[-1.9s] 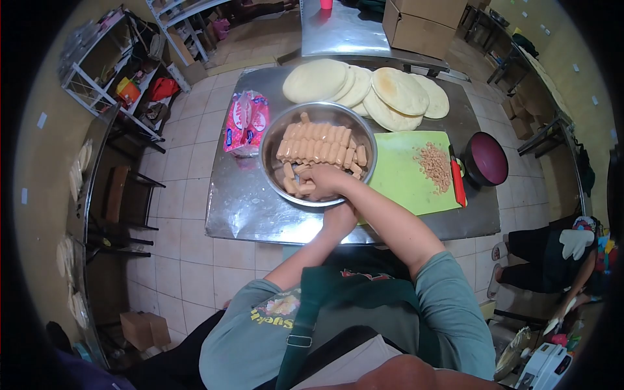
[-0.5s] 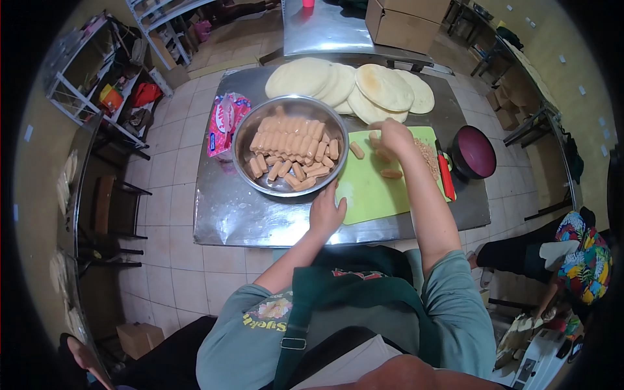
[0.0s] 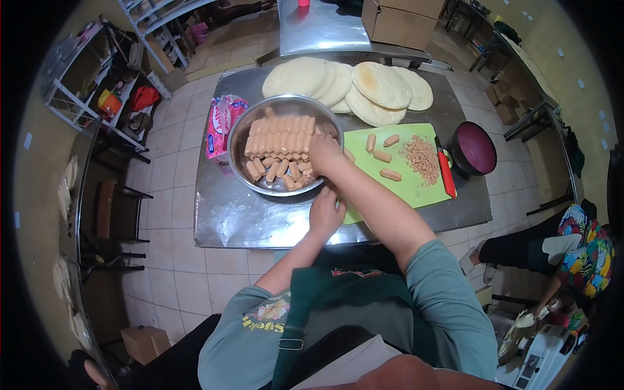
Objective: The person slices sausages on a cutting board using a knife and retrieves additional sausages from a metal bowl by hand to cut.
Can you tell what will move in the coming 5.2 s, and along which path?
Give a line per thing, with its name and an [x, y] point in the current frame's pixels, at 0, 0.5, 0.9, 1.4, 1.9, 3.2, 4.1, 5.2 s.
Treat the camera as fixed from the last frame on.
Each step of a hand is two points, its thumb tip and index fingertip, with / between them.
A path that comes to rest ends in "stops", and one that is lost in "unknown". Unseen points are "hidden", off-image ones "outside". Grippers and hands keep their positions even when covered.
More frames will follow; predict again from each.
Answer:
red utility knife: [446, 172] [446, 172] [446, 172] [446, 172] [446, 172] [443, 162] [407, 186] [399, 174]
short pink sausage: [382, 156] [382, 156] [382, 156] [382, 156] [383, 155] [363, 151] stops
short pink sausage: [392, 140] [392, 140] [392, 140] [391, 142] [389, 143] [367, 141] stops
handful of pink sausages: [325, 144] [320, 139] [331, 129] [344, 116] [344, 125] stops
left hand: [344, 200]/[340, 185] [344, 201]/[340, 188] [344, 200]/[341, 186] [344, 201]/[344, 187] [345, 200]/[343, 187] [370, 171]/[370, 153] [389, 168]/[381, 167] [388, 174]/[383, 174]
right hand: [313, 176]/[318, 142] [312, 179]/[315, 161] [313, 178]/[317, 164] [338, 124]/[347, 127] [377, 158]/[386, 143] [440, 181]/[443, 163] [406, 203]/[408, 182] [402, 196]/[401, 174]

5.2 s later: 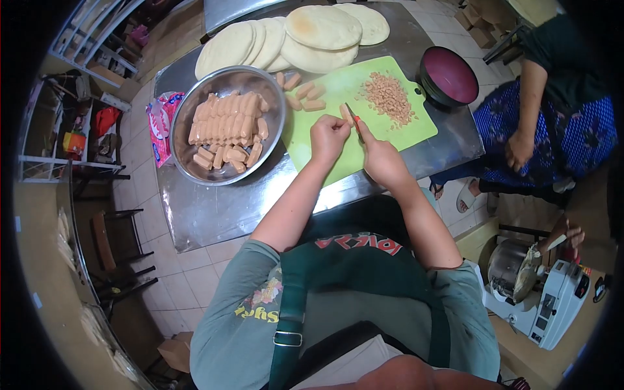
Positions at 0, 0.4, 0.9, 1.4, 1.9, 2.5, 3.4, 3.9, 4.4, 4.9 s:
red utility knife: [357, 124] [369, 151] [358, 127] [355, 119] [369, 151] [369, 140] [363, 142] [361, 129] [355, 125] [353, 124]
right hand: [368, 147]/[363, 122] [380, 181]/[375, 153] [370, 152]/[365, 121] [369, 141]/[360, 114] [379, 177]/[374, 148] [382, 167]/[375, 138] [374, 172]/[368, 146] [371, 152]/[369, 122] [364, 146]/[361, 120] [364, 142]/[358, 117]

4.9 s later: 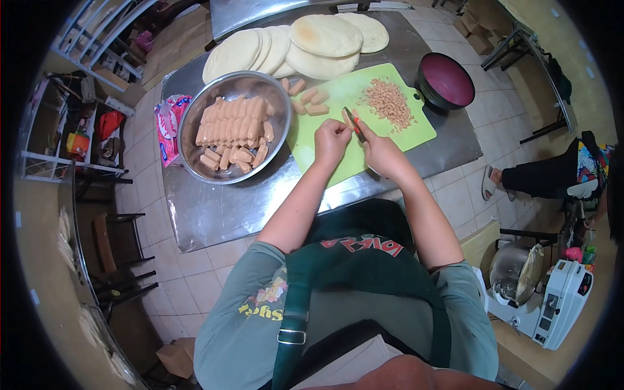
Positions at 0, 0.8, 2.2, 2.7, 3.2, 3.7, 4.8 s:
red utility knife: [356, 126] [362, 148] [368, 151] [369, 148] [365, 139] [357, 142] [369, 163]
short pink sausage: [317, 109] [317, 109] hidden [335, 129] stops
left hand: [350, 129]/[346, 131] [351, 135]/[345, 136] [344, 139]/[338, 129] stops
right hand: [366, 143]/[360, 120] [372, 170]/[367, 143] [379, 174]/[372, 148] [383, 174]/[375, 151] [376, 164]/[372, 142] [367, 163]/[362, 141] [383, 181]/[373, 157]

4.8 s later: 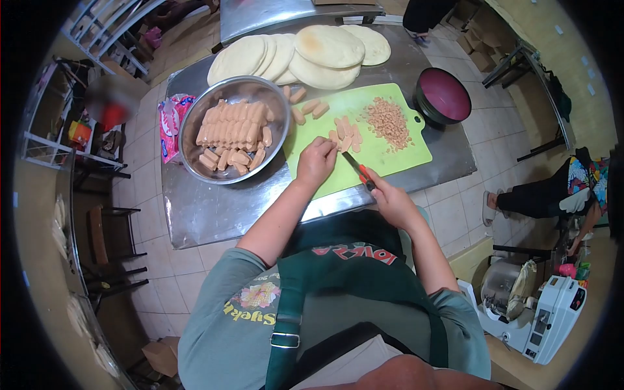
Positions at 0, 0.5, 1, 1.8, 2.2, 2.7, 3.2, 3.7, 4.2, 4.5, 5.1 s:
red utility knife: [363, 173] [350, 151] [347, 144] [361, 163] [347, 153] [342, 146] [341, 151] [350, 168] [378, 184] [396, 150] [388, 141]
left hand: [336, 148]/[335, 146] [335, 150]/[335, 146] [336, 150]/[335, 147] [335, 150]/[334, 150] [335, 150]/[334, 147] [335, 149]/[334, 150] [335, 151]/[333, 149] [334, 152]/[333, 151] [329, 146]/[328, 142] [337, 149]/[334, 142] [325, 127]/[330, 117]
right hand: [375, 191]/[367, 166] [359, 171]/[355, 144] [358, 159]/[348, 138] [373, 185]/[368, 158] [357, 174]/[354, 147] [352, 166]/[346, 141] [351, 172]/[346, 146] [361, 194]/[356, 166] [382, 195]/[378, 171] [390, 168]/[400, 143] [380, 160]/[393, 139]

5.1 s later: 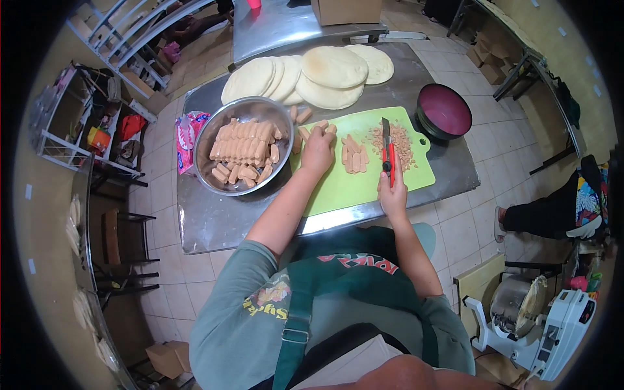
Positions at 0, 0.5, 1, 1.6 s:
red utility knife: [389, 158] [367, 173] [356, 177] [348, 169]
short pink sausage: [331, 130] [328, 139] [327, 156] [334, 155]
left hand: [329, 145]/[334, 136] [325, 148]/[326, 145] [332, 165]/[329, 160] [334, 159]/[325, 150]
right hand: [381, 176]/[394, 155] [370, 194]/[375, 169] [364, 197]/[362, 173] [357, 191]/[355, 166]

